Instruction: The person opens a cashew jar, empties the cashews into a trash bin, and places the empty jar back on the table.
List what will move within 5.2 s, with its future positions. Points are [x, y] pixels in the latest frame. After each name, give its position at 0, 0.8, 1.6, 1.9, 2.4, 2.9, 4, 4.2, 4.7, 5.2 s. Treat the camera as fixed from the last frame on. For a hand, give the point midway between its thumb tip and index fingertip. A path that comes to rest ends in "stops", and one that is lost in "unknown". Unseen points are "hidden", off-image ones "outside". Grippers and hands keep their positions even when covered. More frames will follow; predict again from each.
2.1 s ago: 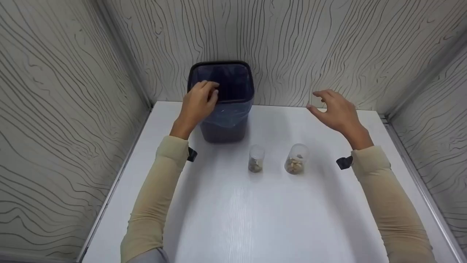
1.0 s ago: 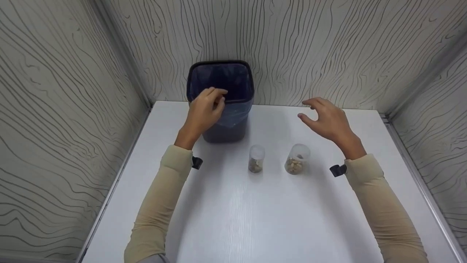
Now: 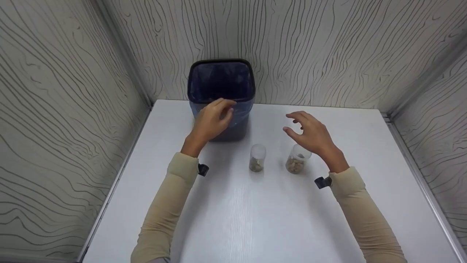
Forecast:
left hand: [239, 114] [249, 124] [258, 133] [261, 139] [265, 146] [268, 152] [268, 160] [268, 160] [267, 159] [268, 156]
right hand: [291, 129] [282, 139] [275, 146] [273, 149] [269, 155] [266, 159] [263, 163] [264, 163] [261, 164] [264, 161]

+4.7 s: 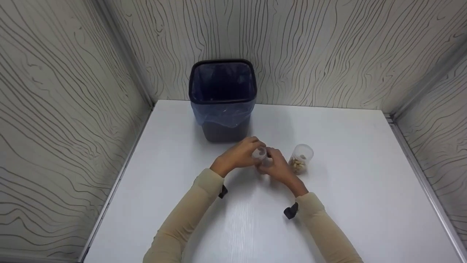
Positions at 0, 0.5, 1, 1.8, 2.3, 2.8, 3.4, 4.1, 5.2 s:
small clear cashew jar: [263, 160] [264, 157] [266, 150] [266, 146] [265, 146] stops
small translucent jar lid: [260, 152] [260, 150] [260, 144] [260, 140] stops
left hand: [268, 160] [269, 157] [270, 150] [271, 145] [268, 147] [262, 144] [262, 134] [267, 147] [266, 140]
right hand: [263, 164] [265, 162] [264, 157] [265, 154] [262, 156] [261, 154] stops

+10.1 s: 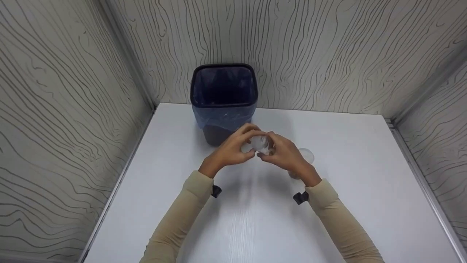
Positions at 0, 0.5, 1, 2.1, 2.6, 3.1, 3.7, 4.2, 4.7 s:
small clear cashew jar: [266, 147] [265, 147] [265, 146] [266, 144] [267, 142] [267, 141] [269, 139] [270, 136] [271, 134]
small translucent jar lid: [258, 141] [257, 140] [256, 139] [256, 137] [254, 137] [251, 137] [248, 139] stops
left hand: [266, 148] [266, 147] [267, 145] [264, 144] [261, 144] [258, 144] [255, 145] [254, 147] [253, 150]
right hand: [266, 153] [266, 154] [266, 153] [268, 152] [269, 151] [270, 150] [271, 149] [272, 146] [274, 144]

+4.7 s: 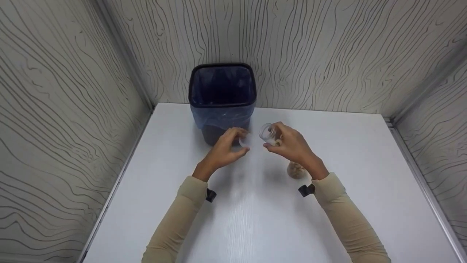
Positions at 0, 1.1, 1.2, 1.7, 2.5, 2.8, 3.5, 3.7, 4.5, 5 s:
small clear cashew jar: [270, 134] [273, 127] [273, 127] [274, 124] [277, 120] [276, 117] [277, 112] [277, 110] [276, 102] [275, 98]
small translucent jar lid: [244, 141] [243, 148] [243, 149] [243, 153] [243, 156] [243, 157] [244, 161] [245, 163] [244, 169] [245, 171]
left hand: [252, 150] [252, 155] [252, 155] [253, 158] [252, 162] [253, 164] [253, 168] [253, 169] [252, 175] [251, 177]
right hand: [272, 144] [276, 138] [276, 138] [277, 134] [279, 130] [279, 127] [280, 122] [279, 121] [279, 114] [279, 109]

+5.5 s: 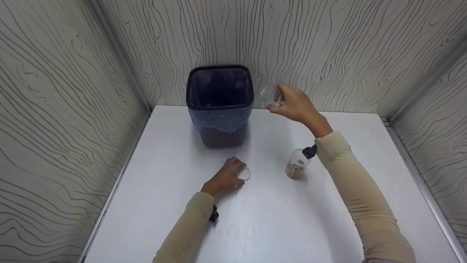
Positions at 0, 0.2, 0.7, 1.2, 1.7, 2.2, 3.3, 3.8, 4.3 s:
small clear cashew jar: [271, 96] [271, 95] [271, 92] [269, 91] [266, 90] [265, 89] [261, 87] [257, 87] [256, 86]
left hand: [250, 180] [251, 179] [250, 173] [243, 163] [242, 147] [240, 129] [211, 95] stops
right hand: [277, 107] [276, 107] [276, 104] [274, 103] [271, 103] [270, 102] [266, 98] [262, 98] [261, 97]

